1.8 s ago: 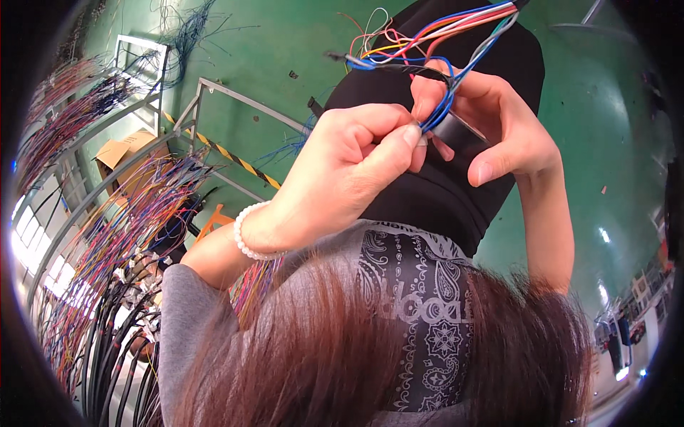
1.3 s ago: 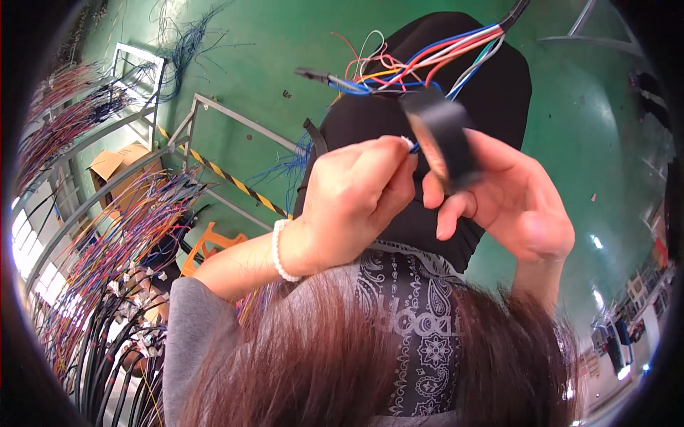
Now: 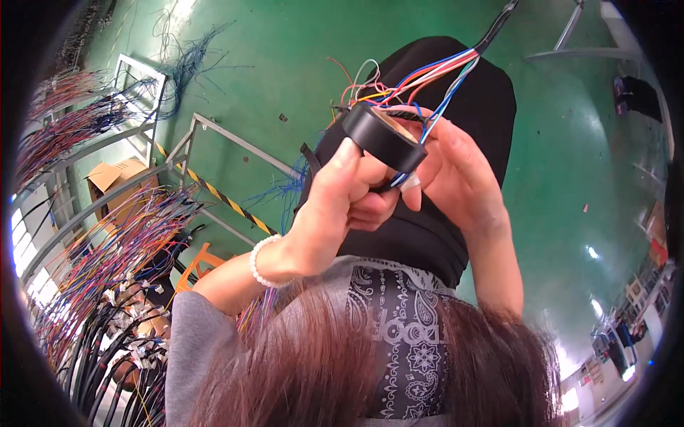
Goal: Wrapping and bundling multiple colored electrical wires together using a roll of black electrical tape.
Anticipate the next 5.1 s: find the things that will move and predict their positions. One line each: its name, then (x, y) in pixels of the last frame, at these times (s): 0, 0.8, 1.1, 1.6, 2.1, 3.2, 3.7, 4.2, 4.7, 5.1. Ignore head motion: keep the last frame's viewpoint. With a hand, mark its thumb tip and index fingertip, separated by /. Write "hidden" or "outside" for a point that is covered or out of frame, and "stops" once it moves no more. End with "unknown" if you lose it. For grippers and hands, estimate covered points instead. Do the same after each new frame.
black electrical tape roll: (385, 138) (388, 147) (457, 148) (397, 146) (453, 164) (461, 169) (497, 203) (519, 164) (507, 198) (421, 165)
multicolored wire harness: (427, 96) (427, 89) (423, 93) (447, 99) (443, 102) (449, 117) (452, 118) (484, 139) (484, 147) (463, 70)
left hand: (369, 149)/(408, 204) (388, 167)/(388, 199) (383, 176)/(380, 175) (404, 196)/(397, 190) (392, 198)/(391, 203) (386, 200)/(388, 197) (406, 219)/(404, 215) (435, 245)/(438, 238) (427, 214)/(424, 216) (446, 46)/(452, 93)
right hand: (446, 136)/(398, 104) (396, 156)/(405, 129) (451, 157)/(474, 130) (429, 186)/(454, 157) (456, 173)/(459, 151) (452, 180)/(431, 150) (482, 209)/(485, 200) (489, 123)/(494, 135) (513, 151)/(502, 159) (406, 148)/(391, 141)

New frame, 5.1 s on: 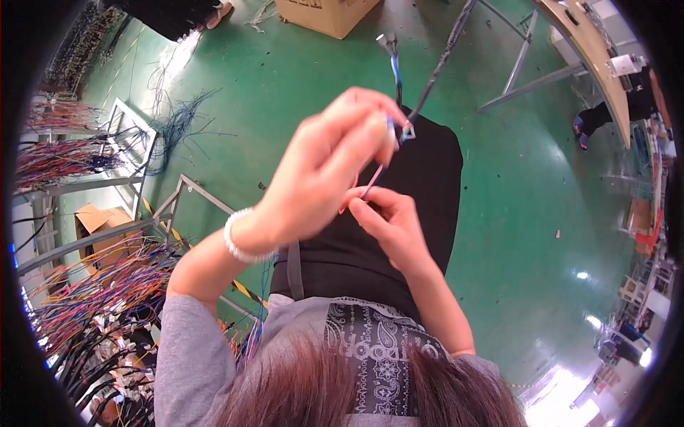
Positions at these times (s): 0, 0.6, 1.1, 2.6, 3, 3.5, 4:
black electrical tape roll: (374, 209) (448, 14) outside hidden hidden hidden hidden
multicolored wire harness: (393, 133) (396, 26) outside outside hidden outside hidden
left hand: (373, 120)/(381, 150) (362, 69)/(363, 73) outside outside unknown
right hand: (361, 197)/(350, 194) outside outside unknown

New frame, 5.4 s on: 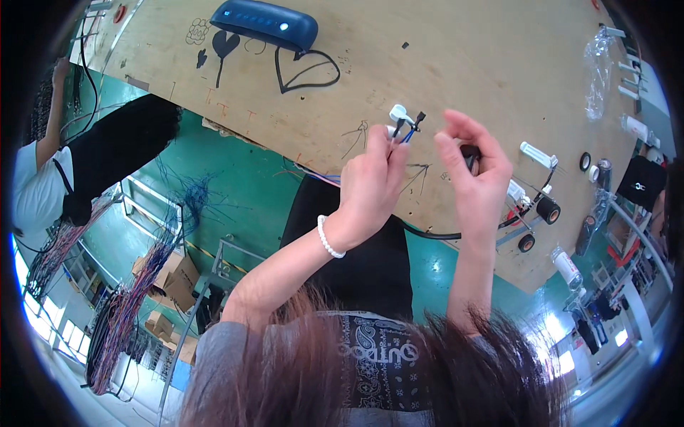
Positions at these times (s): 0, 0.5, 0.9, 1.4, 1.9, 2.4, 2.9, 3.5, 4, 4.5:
black electrical tape roll: (469, 159) (457, 136) (454, 130) (448, 140) (453, 134) (423, 172) (399, 155) (413, 162) (380, 139) (396, 164)
multicolored wire harness: (390, 147) (405, 143) (406, 141) (406, 136) (405, 135) (391, 148) (393, 152) (393, 153) (394, 158) (379, 169)
left hand: (403, 149)/(393, 143) (410, 152)/(395, 148) (411, 149)/(396, 148) (409, 147)/(395, 146) (407, 145)/(394, 144) (390, 154)/(380, 136) (387, 160)/(375, 158) (386, 162)/(377, 164) (386, 166)/(381, 167) (380, 172)/(374, 168)
right hand: (432, 131)/(435, 116) (431, 117)/(431, 117) (427, 114)/(429, 114) (427, 113)/(437, 113) (429, 115)/(429, 113) (420, 180)/(424, 145) (405, 170)/(391, 137) (422, 170)/(396, 149) (399, 164)/(399, 136) (413, 177)/(407, 165)

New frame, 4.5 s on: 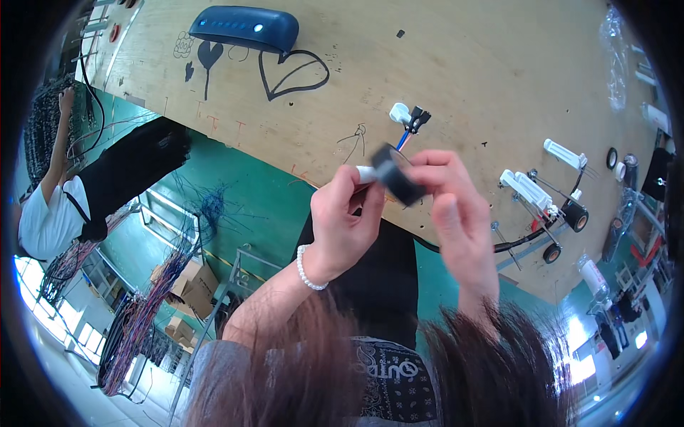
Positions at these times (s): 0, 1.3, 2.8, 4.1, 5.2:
black electrical tape roll: (398, 175) (392, 191) (363, 189) (368, 205) (377, 245)
multicolored wire harness: (383, 179) (375, 191) (370, 224) (366, 233) (361, 236)
left hand: (384, 183)/(376, 179) (366, 203)/(357, 200) (357, 240)/(354, 238) (357, 247)/(352, 244) (350, 250)/(347, 247)
right hand: (418, 191)/(412, 176) (391, 200)/(394, 166) (369, 216)/(379, 194) (368, 205)/(397, 186) (383, 239)/(371, 223)

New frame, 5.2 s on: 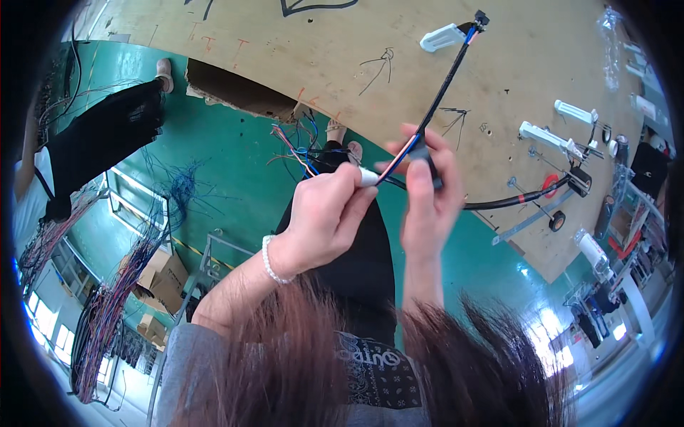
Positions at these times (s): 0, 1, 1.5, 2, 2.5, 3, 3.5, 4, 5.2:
black electrical tape roll: (424, 169) (410, 150) (385, 142) (365, 155) (375, 173) (404, 198) (386, 173) (337, 175) (358, 202)
multicolored wire harness: (390, 169) (386, 184) (380, 195) (374, 209) (371, 198) (374, 201) (374, 210) (344, 223) (350, 235)
left hand: (375, 189)/(372, 183) (358, 209)/(361, 206) (357, 218)/(359, 215) (355, 236)/(355, 230) (365, 218)/(359, 213) (364, 217)/(358, 215) (362, 228)/(356, 225) (330, 246)/(333, 244) (327, 251)/(330, 250)
right hand: (437, 154)/(412, 143) (427, 168)/(406, 147) (408, 145)/(392, 125) (382, 150)/(393, 125) (401, 195)/(395, 160) (395, 195)/(404, 176) (406, 173)/(386, 150) (362, 179)/(363, 150) (369, 204)/(359, 188)

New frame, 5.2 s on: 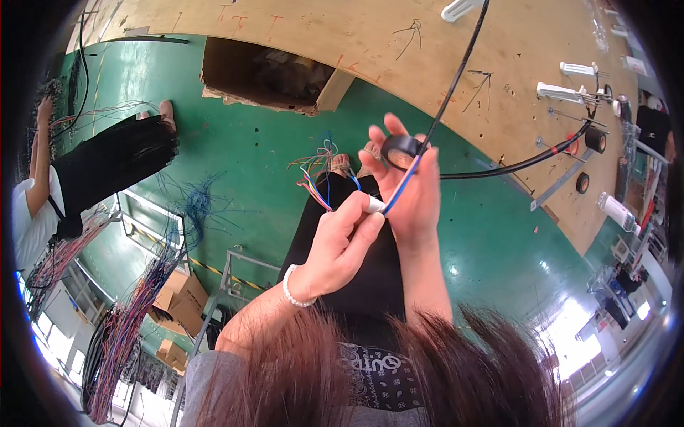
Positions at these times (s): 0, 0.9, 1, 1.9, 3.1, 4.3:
black electrical tape roll: (402, 153) (378, 167) (375, 166) (387, 203) (383, 239) (356, 276)
multicolored wire harness: (395, 195) (388, 221) (380, 216) (377, 228) (365, 243) (355, 242)
left hand: (373, 217)/(375, 216) (369, 243)/(373, 243) (361, 243)/(365, 242) (365, 250)/(365, 258) (355, 266)/(345, 273) (350, 276)/(345, 273)
right hand: (415, 151)/(401, 141) (395, 185)/(414, 171) (394, 165)/(399, 144) (426, 206)/(391, 189) (378, 247)/(376, 228) (342, 280)/(358, 266)

